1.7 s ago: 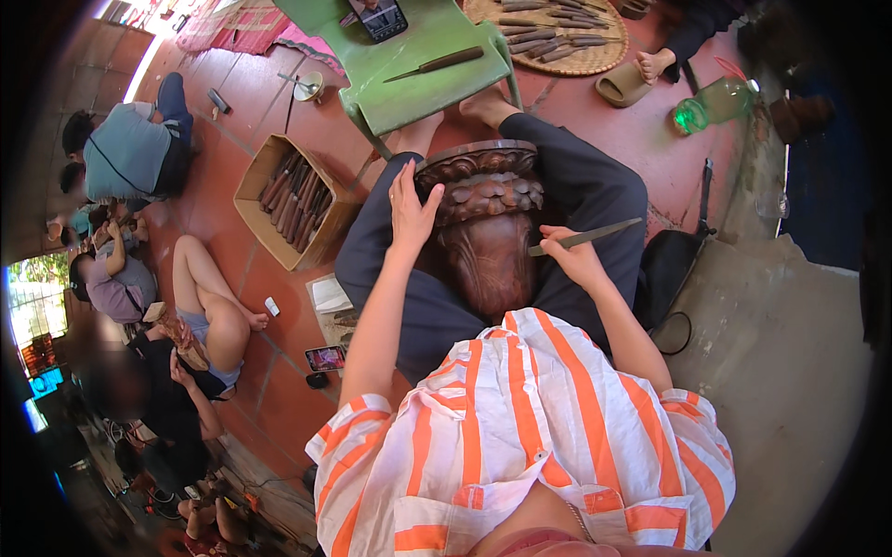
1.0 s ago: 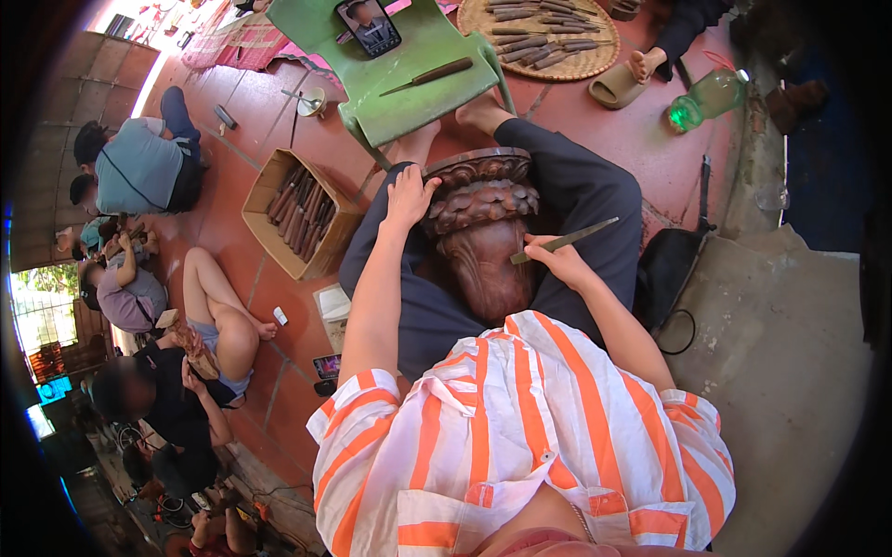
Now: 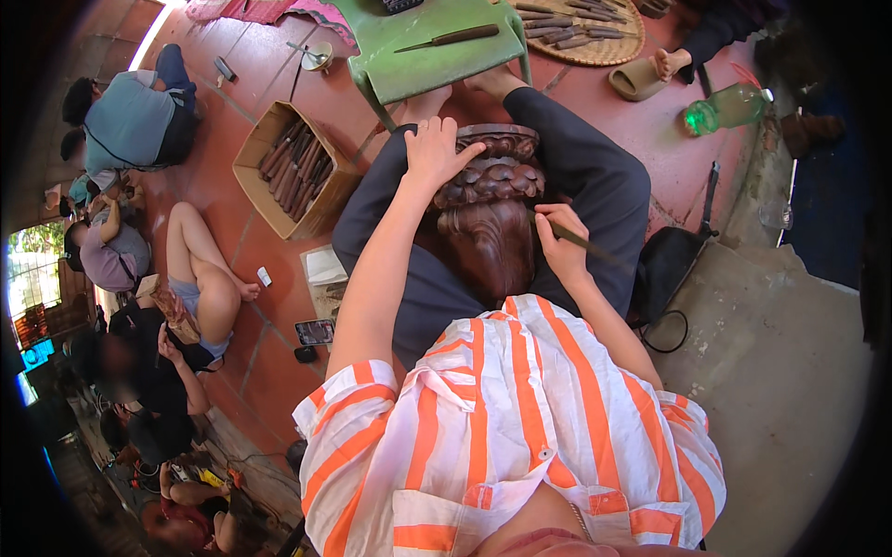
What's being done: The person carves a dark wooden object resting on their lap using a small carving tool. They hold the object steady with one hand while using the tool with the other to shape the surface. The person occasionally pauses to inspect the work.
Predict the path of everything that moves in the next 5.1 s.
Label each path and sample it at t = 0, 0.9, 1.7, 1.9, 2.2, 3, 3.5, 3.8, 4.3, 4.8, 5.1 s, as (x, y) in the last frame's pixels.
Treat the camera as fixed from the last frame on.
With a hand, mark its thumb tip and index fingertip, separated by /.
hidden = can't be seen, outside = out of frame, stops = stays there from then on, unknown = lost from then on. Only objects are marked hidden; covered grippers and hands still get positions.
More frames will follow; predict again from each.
flat metal carving blade: (577, 240) (565, 185) (565, 172) (555, 182) (559, 175) (550, 172) (545, 167) (581, 192) (565, 193) (567, 180) (574, 169)
right hand: (539, 217)/(544, 221) (513, 186)/(513, 193) (518, 177)/(512, 179) (509, 188)/(511, 189) (512, 185)/(510, 184) (507, 186)/(509, 180) (506, 183)/(512, 181) (538, 185)/(528, 183) (514, 189)/(517, 191) (519, 182)/(521, 186) (523, 178)/(522, 183)

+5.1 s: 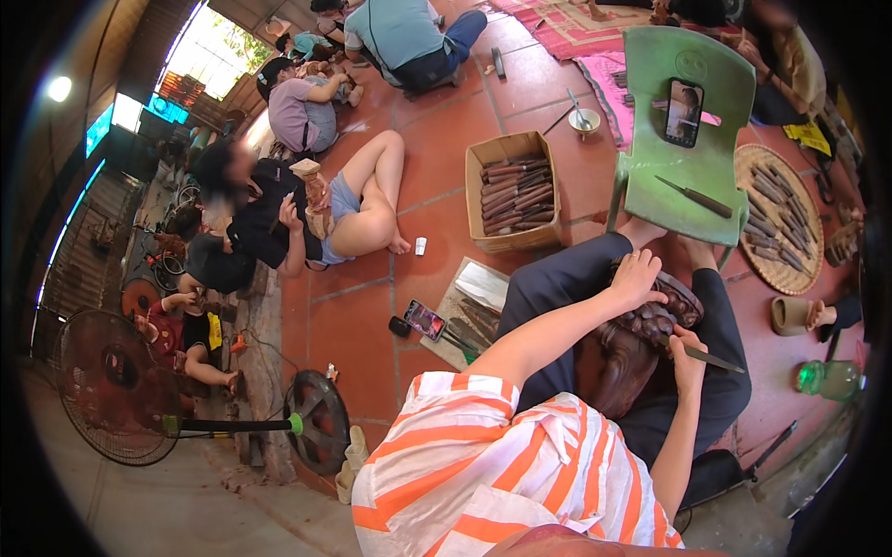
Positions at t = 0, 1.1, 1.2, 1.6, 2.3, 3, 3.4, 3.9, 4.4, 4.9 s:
flat metal carving blade: (708, 358) (702, 354) (699, 350) (701, 355) (696, 357) (689, 346) (682, 352) (687, 355) (697, 351) (677, 357)

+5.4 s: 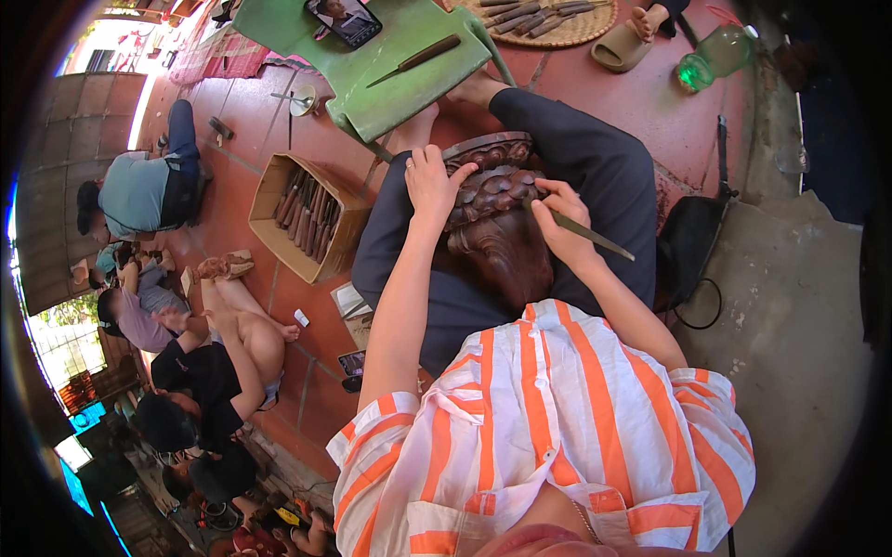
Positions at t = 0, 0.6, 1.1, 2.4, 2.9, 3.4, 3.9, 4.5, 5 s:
flat metal carving blade: (585, 233) (564, 199) (556, 222) (567, 233) (568, 232) (570, 229) (577, 232) (580, 243) (564, 240)
right hand: (539, 204)/(538, 208) (513, 202)/(515, 202) (512, 204)/(516, 205) (522, 212)/(524, 210) (520, 208)/(524, 208) (523, 202)/(526, 205) (525, 208)/(525, 205) (524, 221)/(527, 221) (512, 216)/(515, 215)

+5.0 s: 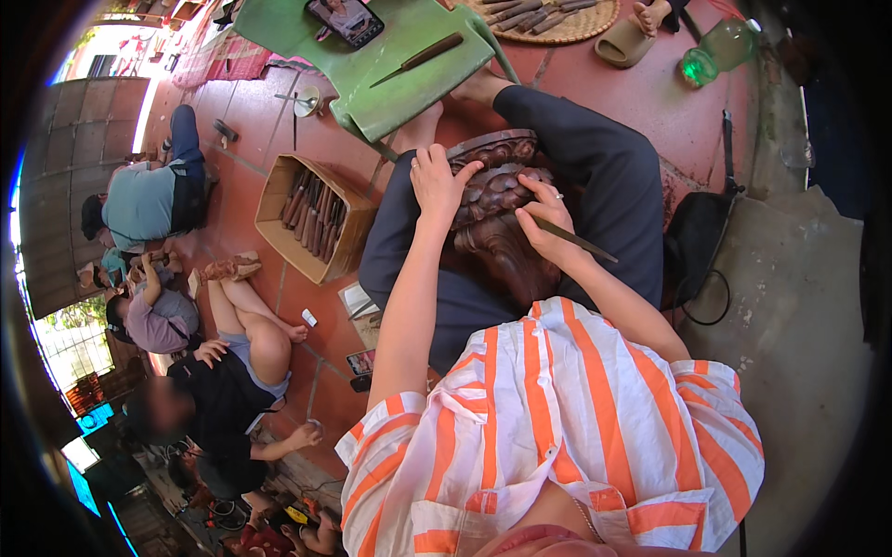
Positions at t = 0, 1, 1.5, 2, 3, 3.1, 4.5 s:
flat metal carving blade: (571, 238) (571, 228) (574, 223) (575, 218) (582, 208) (582, 207) (571, 193)
right hand: (519, 216)/(521, 214) (519, 211)/(521, 210) (519, 209)/(521, 208) (521, 206)/(521, 207) (524, 202)/(522, 207) stops

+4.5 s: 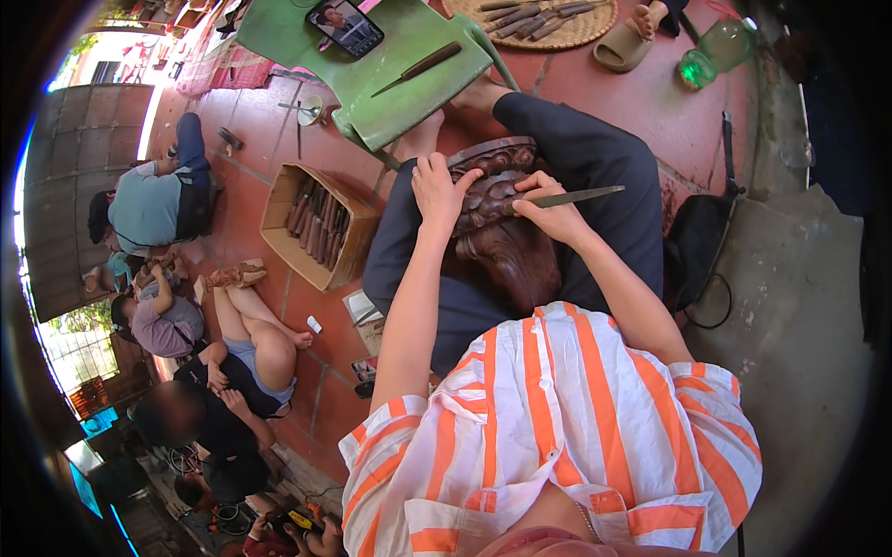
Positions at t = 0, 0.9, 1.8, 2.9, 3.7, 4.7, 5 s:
flat metal carving blade: (570, 198) (603, 234) (536, 259) (545, 265) (536, 261) (541, 266) (540, 268)
left hand: (478, 172)/(442, 165) (474, 180)/(439, 158) (563, 256)/(549, 266) (564, 253)/(555, 265) (558, 249)/(550, 260) (562, 258)/(554, 266) (560, 259)/(552, 267)
right hand: (522, 203)/(521, 208) (553, 225)/(553, 224) (524, 234)/(521, 210) stops

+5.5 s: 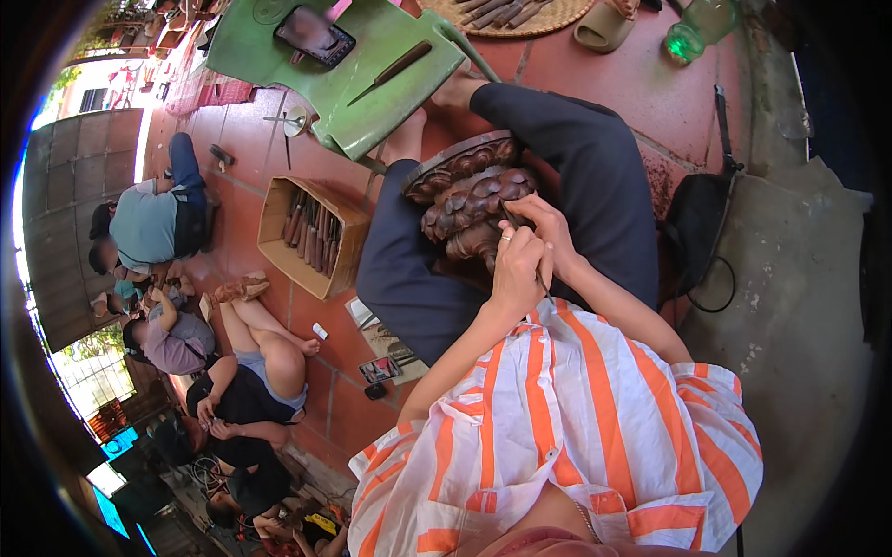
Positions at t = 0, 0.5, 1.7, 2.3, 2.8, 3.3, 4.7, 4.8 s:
flat metal carving blade: (527, 253) (529, 267) (530, 272) (546, 270) (552, 263) (556, 258) (551, 265) (557, 260)
left hand: (548, 248)/(540, 263) (549, 255)/(542, 269) (540, 249)/(541, 256) (576, 277)/(562, 273) (607, 285)/(588, 278) (600, 262)/(581, 265) (594, 274)/(583, 276) (606, 282)/(593, 281)
right hand: (516, 231)/(512, 208) (513, 235)/(510, 214) (505, 231)/(503, 210) (522, 249)/(517, 228) (515, 233)/(516, 218) (512, 226)/(517, 216) (515, 230)/(517, 222) (524, 229)/(524, 220)

